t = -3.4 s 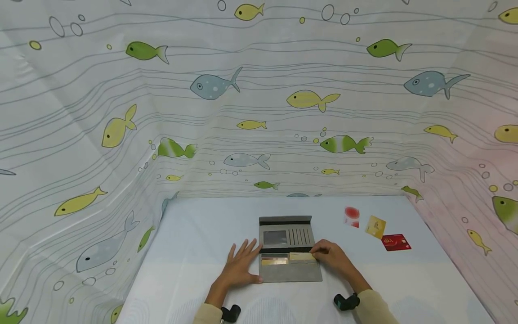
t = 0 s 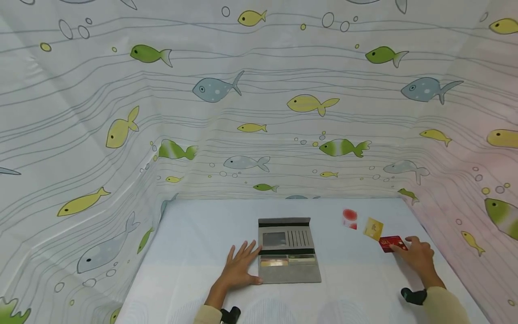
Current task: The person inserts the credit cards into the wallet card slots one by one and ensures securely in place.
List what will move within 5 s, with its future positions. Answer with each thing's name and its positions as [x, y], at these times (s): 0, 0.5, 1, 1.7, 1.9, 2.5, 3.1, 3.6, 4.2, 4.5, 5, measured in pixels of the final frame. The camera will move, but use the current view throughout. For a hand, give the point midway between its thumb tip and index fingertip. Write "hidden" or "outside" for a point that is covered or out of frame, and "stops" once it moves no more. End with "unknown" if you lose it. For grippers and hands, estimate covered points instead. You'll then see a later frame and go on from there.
dark red credit card: [393, 244] [393, 243] [397, 247] [403, 252] [402, 256] [363, 251] [325, 247] [305, 247] [301, 251] stops

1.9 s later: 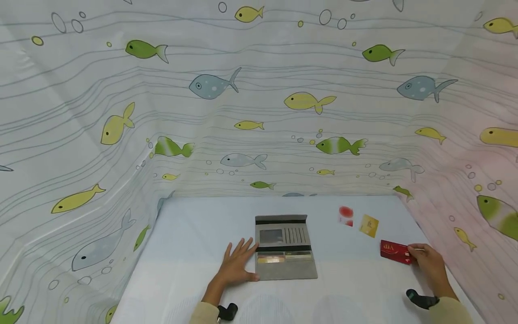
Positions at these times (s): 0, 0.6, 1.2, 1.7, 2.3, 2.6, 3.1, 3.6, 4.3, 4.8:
dark red credit card: [397, 252] [359, 248] [320, 244] [301, 245] [297, 248] [298, 250] [300, 249] [296, 252] stops
right hand: [409, 247] [365, 245] [329, 243] [309, 245] [305, 247] stops

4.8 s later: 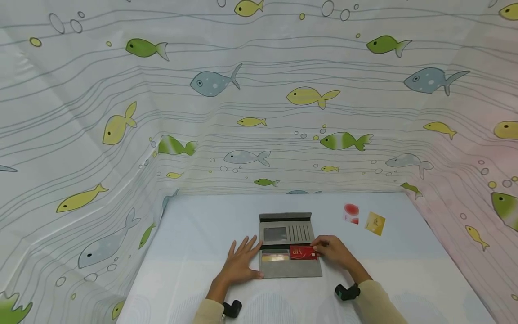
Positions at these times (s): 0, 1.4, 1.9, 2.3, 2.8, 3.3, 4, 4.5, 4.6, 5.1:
right hand: [309, 249] [307, 255] [307, 258] [307, 258] [307, 259] [314, 252] [376, 222] [376, 229] [375, 230] [374, 224]

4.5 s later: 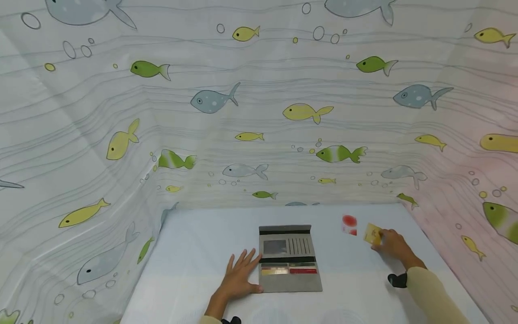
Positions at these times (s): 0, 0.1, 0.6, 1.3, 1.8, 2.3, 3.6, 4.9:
yellow credit card: [373, 235] [373, 235] [373, 234] [374, 241] [374, 245] [377, 251] [336, 247] [319, 242]
right hand: [374, 241] [374, 241] [372, 235] [374, 242] [375, 242] [384, 248] [343, 246] [324, 240]

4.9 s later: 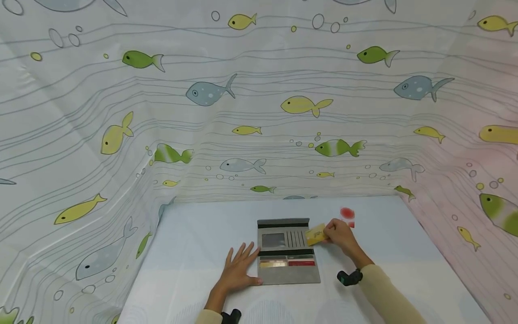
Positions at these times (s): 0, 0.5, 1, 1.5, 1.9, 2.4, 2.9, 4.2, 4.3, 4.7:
right hand: [323, 233] [323, 235] [322, 236] [310, 238] [308, 242] [307, 243] [307, 244] [333, 230] [340, 227] [346, 225]

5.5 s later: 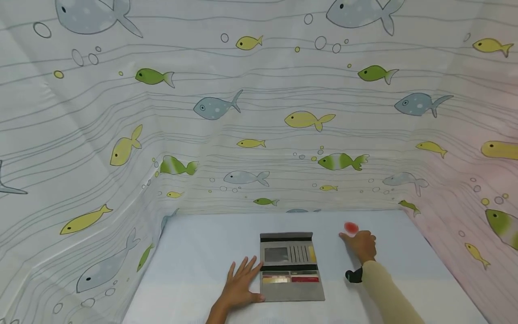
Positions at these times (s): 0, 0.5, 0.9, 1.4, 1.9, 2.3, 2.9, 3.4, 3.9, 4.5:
white card with red circle: [352, 231] [351, 231] [352, 231] [352, 232] [355, 232] [359, 234] [353, 242] [336, 247] [321, 249] [317, 251]
right hand: [349, 239] [349, 241] [353, 242] [356, 242] [361, 241] [368, 239] [363, 244] [345, 245] [329, 246] [321, 245]

